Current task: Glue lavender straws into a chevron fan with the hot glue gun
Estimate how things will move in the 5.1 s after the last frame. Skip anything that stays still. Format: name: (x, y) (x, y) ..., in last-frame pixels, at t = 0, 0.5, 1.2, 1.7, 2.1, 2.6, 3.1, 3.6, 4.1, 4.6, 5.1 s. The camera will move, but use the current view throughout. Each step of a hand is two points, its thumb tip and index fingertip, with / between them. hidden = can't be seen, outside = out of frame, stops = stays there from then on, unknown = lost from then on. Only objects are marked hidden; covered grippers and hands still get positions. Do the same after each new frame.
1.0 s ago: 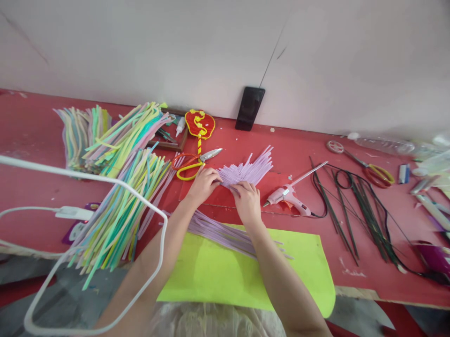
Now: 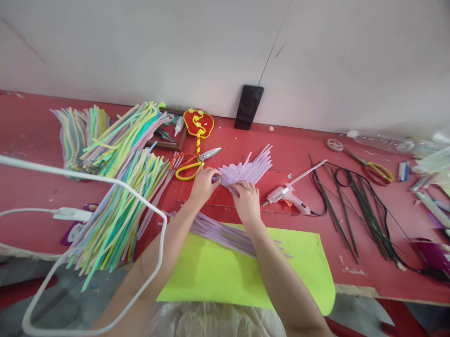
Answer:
left hand: (218, 180)/(221, 177) (219, 180)/(221, 177) (219, 181)/(221, 176) (219, 180)/(221, 177) (218, 177)/(222, 176) (218, 183)/(223, 182) (217, 182)/(221, 181) (208, 176)/(214, 169) (228, 198)/(223, 180) (226, 198)/(224, 180) (215, 179)/(216, 179)

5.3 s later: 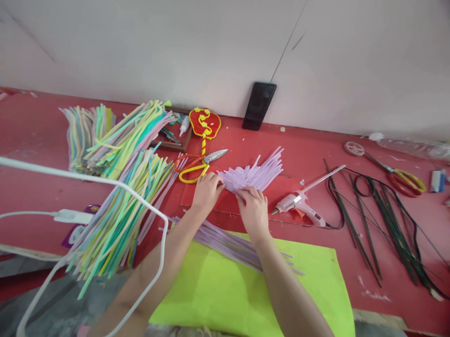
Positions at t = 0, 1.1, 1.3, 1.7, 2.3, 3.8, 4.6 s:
left hand: (223, 185)/(223, 185) (216, 179)/(220, 174) (216, 176)/(220, 175) (217, 178)/(220, 177) (211, 172)/(212, 182) (227, 186)/(222, 169) (224, 183)/(221, 168)

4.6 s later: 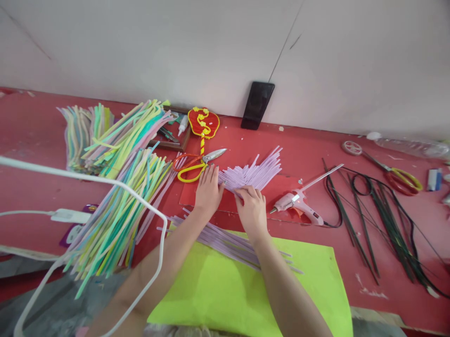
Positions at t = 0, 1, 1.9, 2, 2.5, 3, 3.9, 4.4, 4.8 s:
left hand: (222, 182)/(219, 167) (209, 180)/(211, 180) (209, 179)/(211, 179) (209, 179)/(211, 179) (210, 178)/(213, 179) (211, 178)/(213, 178) (234, 185)/(240, 181) (254, 197)/(256, 197) (236, 190)/(237, 192)
right hand: (239, 195)/(233, 191) (234, 189)/(228, 185) (224, 182)/(215, 179) (224, 182)/(215, 179) (224, 182)/(216, 180) (225, 182)/(216, 180) (256, 170)/(259, 187) (266, 179)/(269, 195) (282, 184)/(277, 191)

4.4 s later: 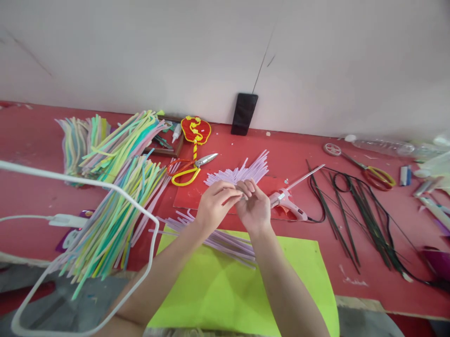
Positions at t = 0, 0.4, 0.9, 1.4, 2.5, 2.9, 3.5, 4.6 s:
left hand: (240, 195)/(242, 196) (226, 191)/(227, 193) (249, 201)/(247, 182) (247, 191)/(245, 178) (242, 178)/(236, 163) (242, 182)/(238, 169) (229, 168)/(232, 162) (228, 195)/(235, 180)
right hand: (250, 179)/(254, 193) (264, 183)/(260, 189) (303, 192)/(302, 194) (296, 192)/(294, 194) stops

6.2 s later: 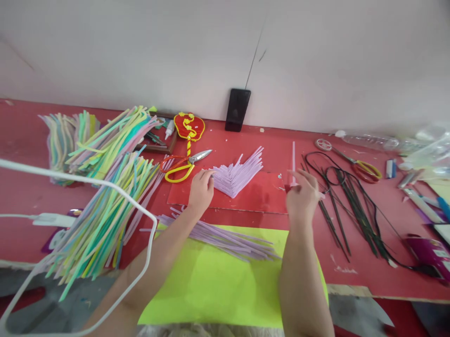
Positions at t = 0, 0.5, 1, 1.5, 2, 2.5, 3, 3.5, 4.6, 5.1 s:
lavender chevron fan: (234, 178) (234, 178) (234, 178) (234, 178) (236, 181) (237, 178) (241, 171) (235, 174) (231, 176) (231, 176)
pink hot glue gun: (292, 187) (297, 195) stops
left hand: (211, 179)/(218, 173) (193, 172)/(196, 170) (195, 170)/(196, 168) (210, 178)/(215, 174) (213, 179)/(219, 175) (207, 173)/(209, 166) (203, 168)/(211, 165) (220, 176)/(220, 171) (208, 169)/(212, 168) (208, 173)/(200, 161)
right hand: (297, 189)/(288, 171) (258, 188)/(249, 182) (251, 187)/(248, 178) (252, 181)/(256, 177) (248, 179)/(247, 179) (250, 179)/(250, 177) (260, 176)/(261, 173) (253, 178)/(254, 175) (250, 176)/(251, 178) (251, 179)/(268, 170)

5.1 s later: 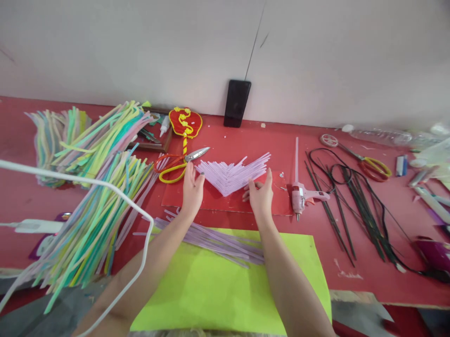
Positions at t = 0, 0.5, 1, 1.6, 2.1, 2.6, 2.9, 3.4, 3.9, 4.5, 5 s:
single lavender straw: hidden hidden hidden (205, 215) (221, 202) (225, 187) (233, 179) (229, 176) (224, 177) stops
left hand: (204, 173)/(196, 161) (241, 232)/(236, 227) (235, 234)/(235, 231) (235, 215)/(237, 214) (235, 206)/(234, 205) (222, 191)/(223, 190) (209, 179)/(214, 176) (196, 169)/(198, 167) (194, 167)/(194, 168) stops
right hand: (250, 179)/(269, 170) (245, 184)/(243, 190) (245, 185)/(243, 192) (237, 193)/(235, 196) (247, 188)/(247, 188) (248, 184)/(247, 187) (260, 180)/(258, 183) (255, 180)/(254, 183) (247, 182)/(246, 184) stops

